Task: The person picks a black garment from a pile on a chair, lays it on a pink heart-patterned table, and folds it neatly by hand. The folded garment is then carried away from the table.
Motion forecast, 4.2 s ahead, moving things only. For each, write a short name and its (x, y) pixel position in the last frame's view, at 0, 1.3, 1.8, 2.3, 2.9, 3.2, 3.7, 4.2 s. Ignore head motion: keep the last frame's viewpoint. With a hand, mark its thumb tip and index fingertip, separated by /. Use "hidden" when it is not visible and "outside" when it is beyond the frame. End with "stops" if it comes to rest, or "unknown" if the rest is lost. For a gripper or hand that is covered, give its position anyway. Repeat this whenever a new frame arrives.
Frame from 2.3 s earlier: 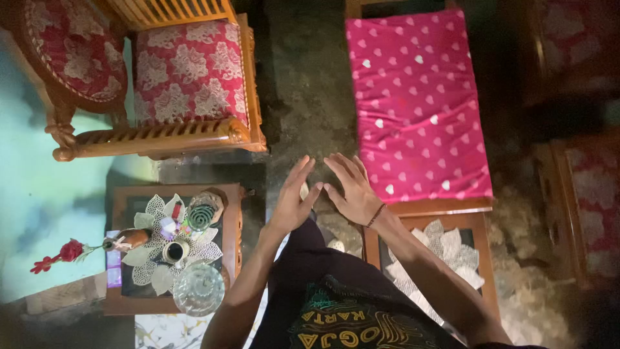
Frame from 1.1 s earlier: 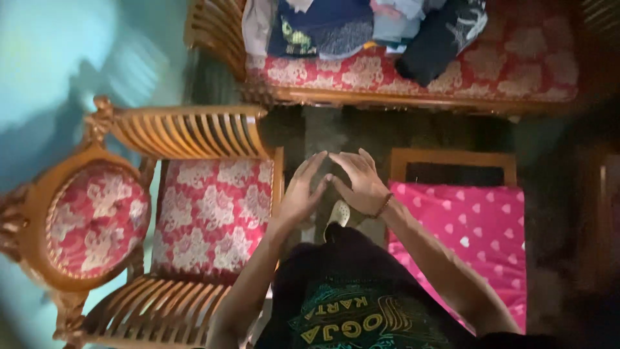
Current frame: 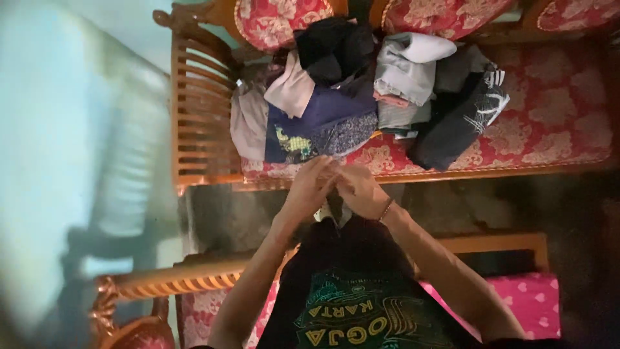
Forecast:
black T-shirt: (335, 48) (334, 39) (344, 41) (373, 49) (478, 132) (551, 240) (544, 270) (605, 302)
left hand: (335, 178)/(329, 157) (340, 110)/(327, 88) (338, 74)/(331, 71) (353, 82)/(348, 75) (437, 108)/(445, 89) (490, 174)/(514, 153) (514, 235)/(522, 236) (593, 281)/(604, 288)
right hand: (339, 182)/(330, 170) (352, 110)/(350, 105) (344, 74)/(342, 63) (410, 61)/(406, 50) (490, 165)/(493, 170) (564, 244)/(558, 227) (601, 315)/(590, 292) (497, 272)/(497, 265)

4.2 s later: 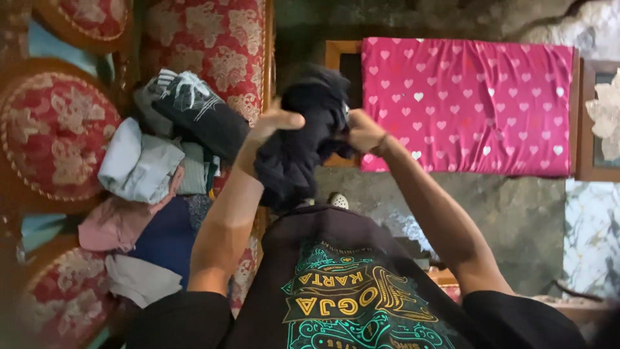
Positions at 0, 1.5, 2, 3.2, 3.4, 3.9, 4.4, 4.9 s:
black T-shirt: (305, 136) (502, 104) (508, 45) (557, 73) (584, 48) (614, 29) (564, 75) (532, 88)
left hand: (301, 120)/(318, 96) (528, 59)/(525, 69) outside (580, 20)/(583, 12) outside (562, 17)/(570, 0) (552, 32)/(537, 41) (478, 100)/(472, 96)
right hand: (333, 139)/(328, 133) (545, 89)/(579, 68) (456, 103)/(462, 89) (576, 49)/(575, 43) (603, 45)/(600, 37) outside (591, 76)/(588, 68) (577, 82)/(567, 81)

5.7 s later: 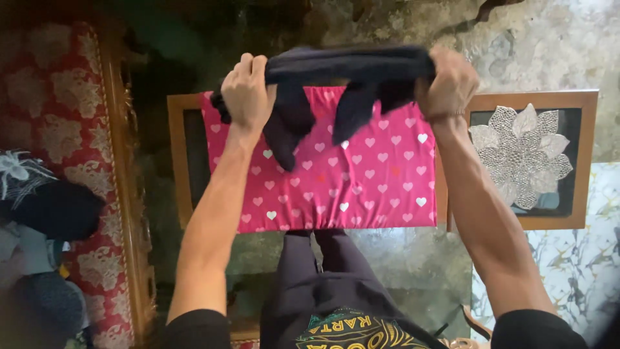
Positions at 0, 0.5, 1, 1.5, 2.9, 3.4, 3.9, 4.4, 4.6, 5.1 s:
black T-shirt: (329, 78) (327, 134) (327, 139) (327, 138) (330, 144) (336, 148) (330, 151) (339, 148) (341, 149) (321, 152)
left hand: (274, 80)/(265, 65) (284, 189)/(285, 186) (282, 207)/(283, 200) (307, 204)/(309, 194) (396, 194)/(394, 186) (389, 211)/(382, 209) (385, 224)/(376, 223) (293, 185)/(293, 192) (252, 189)/(245, 194) (230, 177)/(234, 176)
right hand: (425, 74)/(427, 62) (375, 184)/(377, 178) (368, 194)/(366, 190) (359, 204)/(360, 197) (405, 164)/(403, 164) (437, 182)/(424, 176) (425, 187)/(427, 183) (359, 207)/(364, 189) (320, 214)/(320, 194) (277, 189)/(272, 172)

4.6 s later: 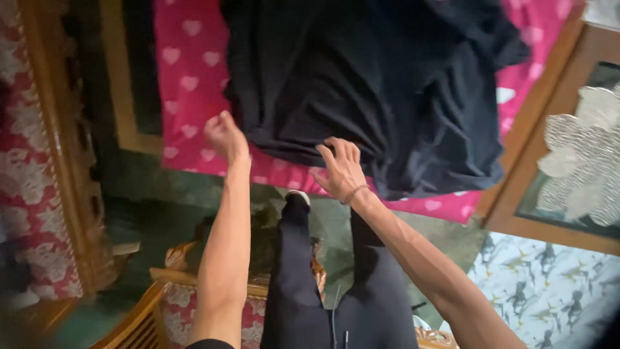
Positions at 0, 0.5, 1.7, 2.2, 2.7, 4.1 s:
black T-shirt: (368, 82) (337, 79) (321, 83) (315, 64) (290, 48) (312, 64)
left hand: (227, 113)/(217, 117) (190, 87)/(197, 88) (192, 120)/(164, 114) (266, 18)/outside outside (324, 11)/outside
right hand: (313, 174)/(320, 145) (260, 121)/(257, 94) (245, 152)/(248, 134) (265, 4)/outside outside (372, 17)/(396, 1)

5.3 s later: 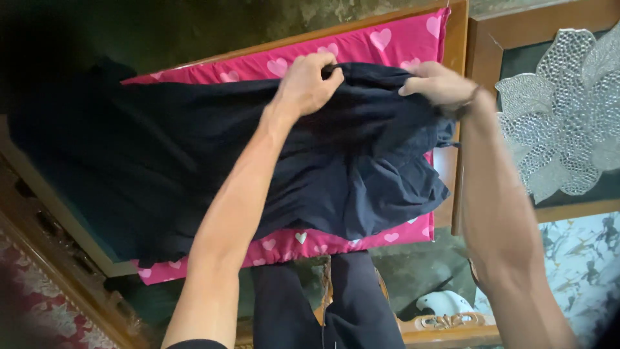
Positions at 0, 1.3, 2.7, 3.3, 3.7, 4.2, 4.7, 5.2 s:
black T-shirt: (247, 160) (244, 159) (248, 182) (255, 183) (279, 186) (281, 167) (274, 176) (278, 189)
left hand: (338, 71)/(331, 69) (318, 228)/(313, 215) (314, 222)/(322, 216) (318, 244)/(328, 245) (304, 228)/(311, 211) (321, 227)/(326, 221) (333, 238)/(336, 239) (255, 248)/(247, 241)
right hand: (400, 91)/(392, 86) (327, 221)/(337, 226) (397, 216)/(384, 222) (386, 183)/(360, 185) (464, 182)/(444, 162) (452, 178)/(465, 174) (355, 256)/(356, 233) (316, 251)/(313, 233)

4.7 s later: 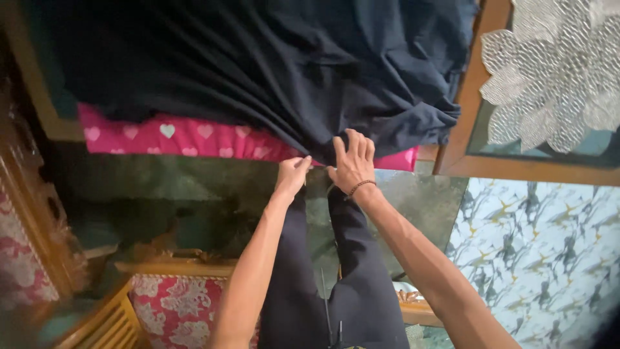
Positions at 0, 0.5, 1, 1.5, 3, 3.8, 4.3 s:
black T-shirt: (266, 58) (267, 64) (250, 61) (255, 53) (255, 5) outside (283, 0)
left hand: (309, 158)/(311, 164) (224, 135)/(218, 120) (200, 129)/(195, 123) (199, 119)/(193, 113) (319, 78)/(329, 59) (378, 80)/(389, 65) (406, 86)/(408, 78)
right hand: (329, 169)/(337, 137) (289, 152)/(292, 127) (255, 132)/(255, 123) (301, 129)/(297, 120) (391, 110)/(399, 94) (453, 67)/(468, 51) (441, 109)/(441, 104)

